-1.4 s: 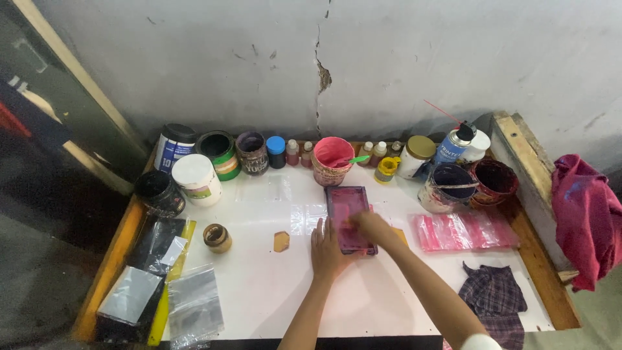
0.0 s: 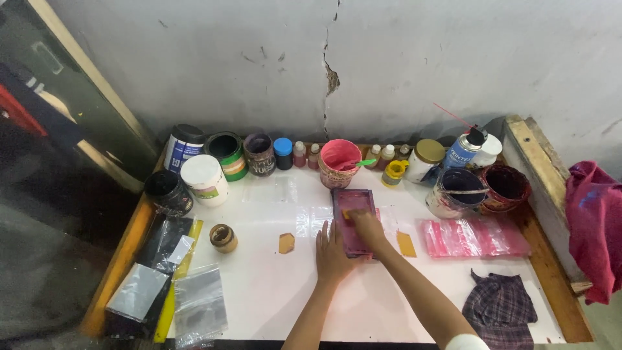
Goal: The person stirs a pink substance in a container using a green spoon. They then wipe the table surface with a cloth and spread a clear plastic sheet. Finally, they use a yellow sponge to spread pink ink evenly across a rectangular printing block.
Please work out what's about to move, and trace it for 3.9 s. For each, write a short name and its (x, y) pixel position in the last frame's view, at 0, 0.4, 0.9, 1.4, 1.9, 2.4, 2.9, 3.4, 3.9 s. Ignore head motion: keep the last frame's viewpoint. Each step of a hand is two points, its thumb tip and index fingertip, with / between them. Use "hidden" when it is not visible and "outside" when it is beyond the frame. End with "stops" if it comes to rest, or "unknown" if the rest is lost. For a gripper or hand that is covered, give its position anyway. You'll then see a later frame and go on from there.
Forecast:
small yellow-orange sponge squeegee: (349, 215) (347, 198) (349, 226) (358, 210) (355, 222) (356, 244) (358, 250) (358, 251) (364, 251)
left hand: (372, 261)/(339, 224) (372, 262)/(339, 223) (365, 262)/(338, 223) (371, 261)/(338, 221) (369, 260)/(339, 223) (368, 262)/(339, 223) (370, 264)/(338, 224) (363, 261)/(338, 221) (362, 278)/(337, 240)
right hand: (354, 218)/(346, 216) (352, 199)/(342, 198) (352, 231)/(345, 228) (363, 212)/(354, 210) (357, 226)/(352, 223) (360, 245)/(353, 244) (361, 252)/(355, 251) (359, 258)/(357, 242) (434, 241)/(433, 234)

